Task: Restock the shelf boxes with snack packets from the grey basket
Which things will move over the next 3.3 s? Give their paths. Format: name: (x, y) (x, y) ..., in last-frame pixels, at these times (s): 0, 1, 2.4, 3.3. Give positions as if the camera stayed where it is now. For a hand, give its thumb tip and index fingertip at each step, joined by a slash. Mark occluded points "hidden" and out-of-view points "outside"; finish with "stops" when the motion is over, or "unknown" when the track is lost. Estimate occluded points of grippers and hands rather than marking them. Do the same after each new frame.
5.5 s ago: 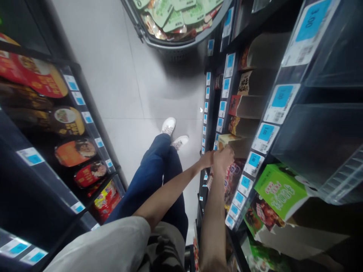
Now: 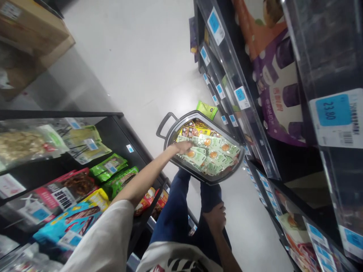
stack of pale green snack packets: (193, 153) (192, 147) (178, 172) hidden
left hand: (190, 151)/(193, 150) (197, 150)/(201, 148) (173, 180)/(179, 176) unknown
right hand: (207, 212)/(222, 203) (207, 212)/(222, 201) (205, 216)/(212, 211) unknown

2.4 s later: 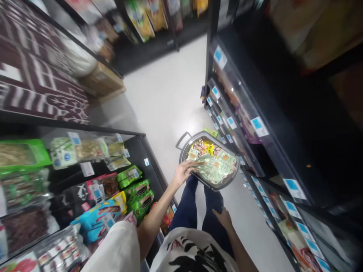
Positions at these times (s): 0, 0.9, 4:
stack of pale green snack packets: (196, 163) outside outside
left hand: (193, 168)/(196, 166) outside/(192, 247) outside/(180, 226)
right hand: (213, 208)/(217, 206) outside/(215, 252) outside

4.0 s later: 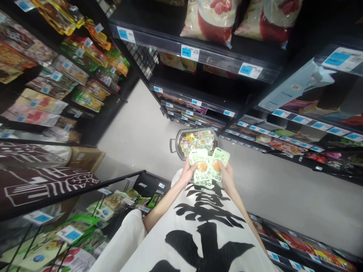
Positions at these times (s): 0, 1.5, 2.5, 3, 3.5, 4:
stack of pale green snack packets: (206, 167) (209, 169) (207, 167) (206, 173) (226, 190) (246, 195)
left hand: (198, 162)/(193, 152) (206, 165)/(200, 153) (206, 164)/(202, 155) (207, 163)/(204, 151) (229, 173)/(227, 174) (246, 206)/(254, 192)
right hand: (219, 161)/(218, 159) (227, 160)/(215, 159) (207, 163)/(207, 158) (204, 172)/(203, 165) (223, 197)/(219, 185) (242, 209)/(243, 193)

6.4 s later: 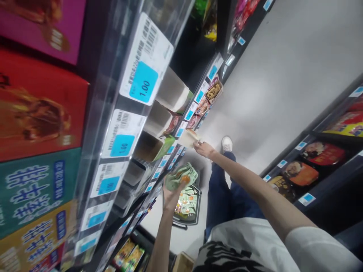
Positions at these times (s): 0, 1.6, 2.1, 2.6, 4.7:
cream cardboard display box: (188, 138) (193, 144) (191, 144) (191, 138) (184, 137)
stack of pale green snack packets: (181, 178) hidden (189, 138) hidden (185, 138)
left hand: (185, 180)/(174, 172) (187, 136)/(180, 137) (181, 137)/(181, 140) (187, 138)/(185, 134) (197, 258)/(198, 256)
right hand: (198, 149)/(196, 150) (203, 157)/(197, 155) (202, 156)/(197, 153) (198, 151)/(194, 149) (201, 211)/(200, 209)

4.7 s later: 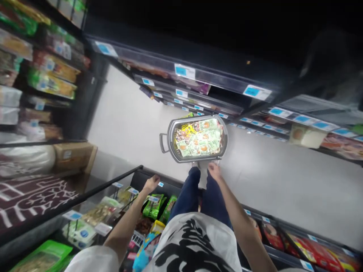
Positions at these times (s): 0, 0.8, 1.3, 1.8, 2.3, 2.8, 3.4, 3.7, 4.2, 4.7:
stack of pale green snack packets: (192, 147) (193, 147) (187, 158) (187, 153) (184, 151) (192, 155) (187, 156) (187, 156) (189, 153) (190, 156)
left hand: (162, 181)/(163, 180) (196, 149)/(193, 144) (186, 163)/(187, 161) (185, 161)/(188, 153) (188, 156)/(186, 152) (194, 161)/(193, 159) (189, 162)/(190, 158) stops
right hand: (210, 167)/(208, 165) (206, 150)/(205, 149) (208, 149)/(210, 146) (191, 156)/(194, 154) (201, 143)/(205, 141) (209, 136)/(209, 137) (201, 139)/(205, 135) (204, 141)/(204, 138) (192, 147)/(196, 147) (199, 143)/(201, 141)

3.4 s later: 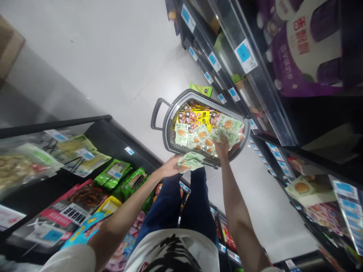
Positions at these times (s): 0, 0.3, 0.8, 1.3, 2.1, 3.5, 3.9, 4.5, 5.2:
stack of pale green snack packets: (191, 162) (189, 161) (192, 154) (191, 158) (187, 160) hidden hidden hidden hidden
left hand: (188, 169)/(190, 162) (188, 171)/(190, 162) (186, 164)/(189, 156) (185, 166)/(188, 155) (183, 167)/(183, 161) outside unknown
right hand: (213, 139)/(219, 135) (212, 140)/(214, 136) (199, 148)/(203, 149) (205, 139)/(209, 139) (185, 151)/(185, 152) unknown

